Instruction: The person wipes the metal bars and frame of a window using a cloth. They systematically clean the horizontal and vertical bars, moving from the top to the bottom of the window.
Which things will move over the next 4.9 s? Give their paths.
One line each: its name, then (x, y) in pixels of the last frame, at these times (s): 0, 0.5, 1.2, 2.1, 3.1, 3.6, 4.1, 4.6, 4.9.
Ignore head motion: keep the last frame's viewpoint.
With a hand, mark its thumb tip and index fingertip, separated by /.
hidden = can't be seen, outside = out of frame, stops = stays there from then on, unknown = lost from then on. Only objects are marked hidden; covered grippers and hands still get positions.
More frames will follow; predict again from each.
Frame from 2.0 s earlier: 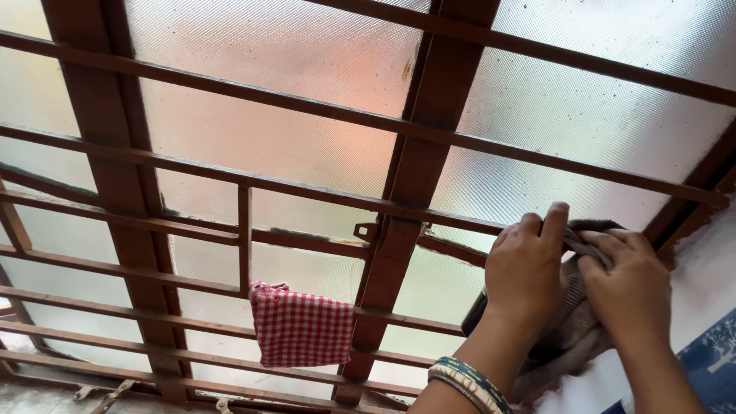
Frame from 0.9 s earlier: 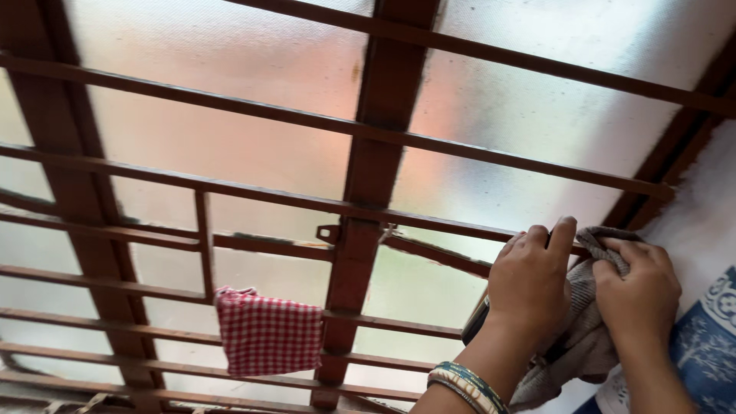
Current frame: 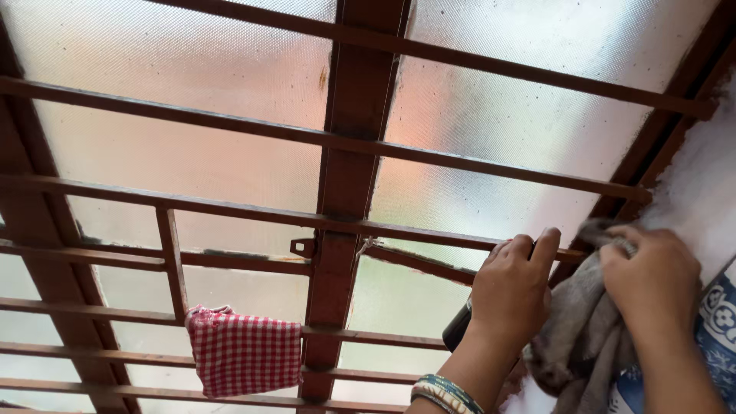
grey striped cleaning cloth: (582, 316) (569, 328) (560, 331) (468, 312) (422, 311) (393, 314) (366, 309) (358, 309) (381, 313)
small black spray bottle: (458, 325) (462, 330) (455, 330) (360, 323) (320, 330) hidden hidden hidden (262, 351)
left hand: (539, 275)/(552, 232) (547, 281)/(551, 230) (540, 281)/(546, 229) (431, 264)/(430, 206) (391, 263)/(386, 206) (342, 266)/(330, 210) (315, 259)/(300, 199) (310, 259)/(297, 204) (334, 261)/(324, 208)
right hand: (614, 246)/(617, 233) (595, 256)/(592, 242) (562, 256)/(560, 238) (476, 250)/(478, 230) (428, 257)/(430, 232) (398, 248)/(396, 224) (371, 244)/(371, 221) (343, 237)/(343, 214) (370, 237)/(369, 216)

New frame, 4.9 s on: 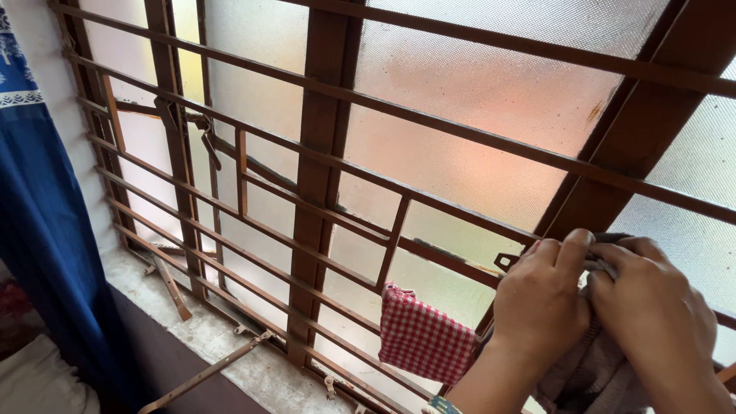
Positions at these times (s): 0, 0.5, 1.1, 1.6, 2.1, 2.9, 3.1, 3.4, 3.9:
grey striped cleaning cloth: (592, 354) (656, 374) (700, 406) outside outside outside outside (657, 405) (676, 386)
small black spray bottle: (484, 342) (535, 370) (588, 413) outside (661, 393) (645, 371) (622, 356) (606, 343) (618, 347)
left hand: (573, 285)/(581, 232) (645, 315)/(653, 267) (694, 361)/(703, 305) (665, 393)/(673, 336) (672, 410)/(661, 342) (669, 390)/(646, 330) (637, 365)/(621, 305) (621, 354)/(608, 292) (620, 353)/(623, 297)
right hand: (600, 273)/(597, 252) (660, 299)/(663, 273) (716, 352)/(717, 315) outside/(657, 394) (710, 408)/(711, 390) (682, 394)/(668, 372) (642, 411)/(651, 400) outside/(667, 404) (716, 377)/(718, 349)

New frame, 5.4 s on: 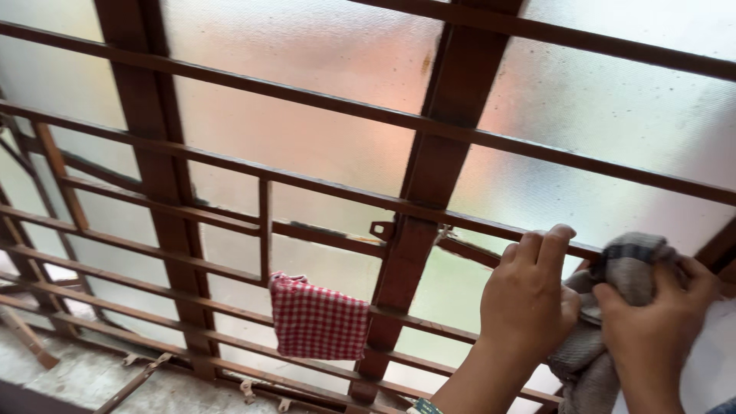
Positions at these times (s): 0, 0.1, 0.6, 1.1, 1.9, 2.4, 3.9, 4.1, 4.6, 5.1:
grey striped cleaning cloth: (604, 316) (603, 314) (629, 329) (650, 339) (643, 342) (643, 341) (561, 327) (564, 338) (564, 340) (610, 348)
left hand: (561, 291)/(565, 231) (589, 296)/(583, 235) (600, 299)/(602, 243) (584, 296)/(594, 243) (587, 301)/(591, 247) (585, 316)/(589, 262) (510, 316)/(513, 269) (519, 322)/(516, 271) (522, 332)/(523, 280) (561, 342)/(571, 290)
right hand: (600, 287)/(651, 264) (599, 294)/(640, 264) (630, 295)/(673, 271) (666, 302)/outside (644, 301)/(696, 268) (654, 312)/(716, 305) (561, 287)/(595, 293) (551, 315)/(600, 312) (549, 324)/(594, 314) (597, 343)/(630, 320)

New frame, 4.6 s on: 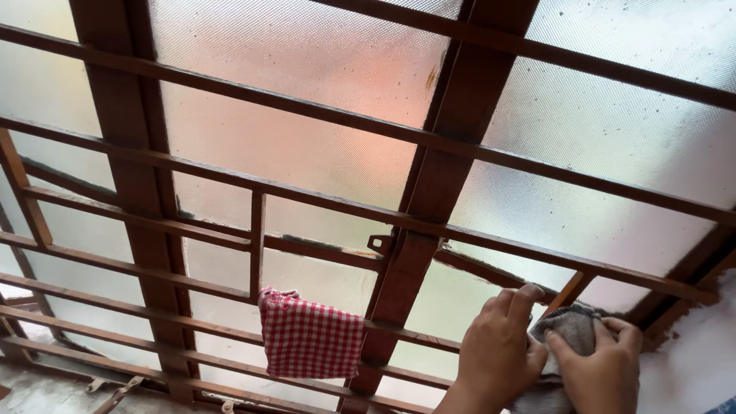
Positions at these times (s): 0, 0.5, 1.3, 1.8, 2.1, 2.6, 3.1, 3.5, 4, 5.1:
grey striped cleaning cloth: (563, 348) (608, 356) (618, 359) (620, 367) (609, 367) (615, 379) (637, 366) (619, 374) (623, 372) (684, 353)
small black spray bottle: hidden hidden (493, 399) (487, 405) (494, 410) outside (490, 410) (500, 413) (501, 411) (563, 377)
left hand: (531, 344)/(531, 293) (570, 354)/(579, 302) (578, 369)/(585, 319) (568, 374)/(577, 327) (570, 373)/(577, 324) (570, 375)/(575, 324) (569, 373)/(578, 326) (576, 377)/(580, 324) (578, 374)/(580, 323) (673, 344)/(680, 288)
right hand: (550, 333)/(591, 322) (595, 351)/(625, 327) (617, 362)/(648, 342) (622, 361)/(657, 339) (606, 365)/(641, 343) (613, 366)/(652, 348) (656, 326)/(723, 328) (629, 342)/(670, 346) (636, 342)/(671, 347) (685, 324)/outside

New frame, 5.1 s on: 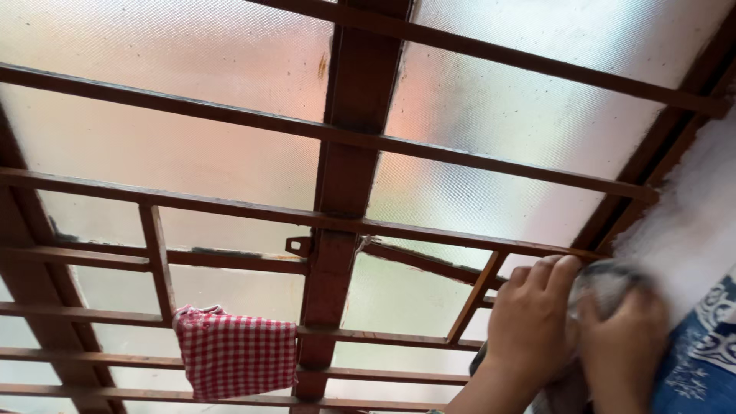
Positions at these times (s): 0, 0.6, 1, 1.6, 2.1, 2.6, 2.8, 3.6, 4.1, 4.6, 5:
grey striped cleaning cloth: (587, 316) (594, 296) (578, 307) (585, 306) (584, 303) (595, 288) (580, 299) (586, 308) (569, 297) (557, 330) (547, 331)
small black spray bottle: (478, 359) (481, 342) (473, 356) (467, 354) (466, 357) (463, 352) (464, 353) (465, 356) (463, 366) (451, 383) (441, 397)
left hand: (568, 313)/(570, 261) (565, 296)/(568, 239) (554, 307)/(555, 254) (549, 307)/(552, 252) (544, 310)/(549, 256) (548, 309)/(546, 251) (544, 308)/(549, 252) (543, 309)/(546, 252) (549, 317)/(546, 265) (520, 361)/(528, 312) (515, 350)/(518, 315)
right hand: (585, 290)/(627, 289) (596, 250)/(643, 232) (577, 279)/(619, 268) (594, 264)/(619, 249) (592, 258)/(611, 237) (618, 247)/(644, 235) (592, 260)/(624, 249) (604, 275)/(623, 261) (549, 319)/(566, 291) (555, 341)/(581, 315) (531, 354)/(561, 329)

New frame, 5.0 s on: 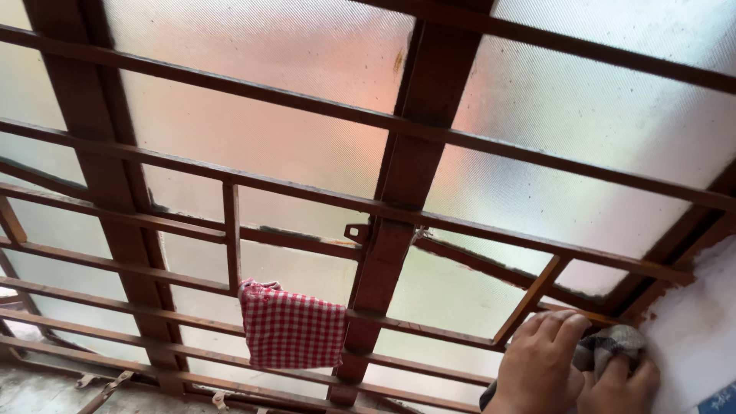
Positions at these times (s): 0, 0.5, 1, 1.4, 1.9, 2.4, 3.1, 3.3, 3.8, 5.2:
grey striped cleaning cloth: (604, 347) (585, 363) (588, 366) (588, 369) (589, 365) (588, 369) (578, 377) (570, 379) (573, 377) (544, 400)
small black spray bottle: (488, 396) (477, 408) (480, 412) outside outside outside outside outside outside outside
left hand: (571, 359)/(578, 323) (553, 376)/(559, 339) (554, 390)/(561, 345) (555, 392)/(566, 351) (565, 392)/(574, 355) (572, 400)/(575, 356) (551, 388)/(554, 346) (550, 382)/(548, 346) (553, 387)/(553, 349) (496, 386)/(505, 350)
right hand: (583, 369)/(621, 348) (577, 381)/(605, 354) (584, 385)/(610, 362) (565, 381)/(594, 365) (560, 391)/(590, 367) (568, 393)/(598, 363) (568, 388)/(597, 365) (564, 400)/(595, 370) (569, 395)/(598, 369) (564, 383)/(577, 358)

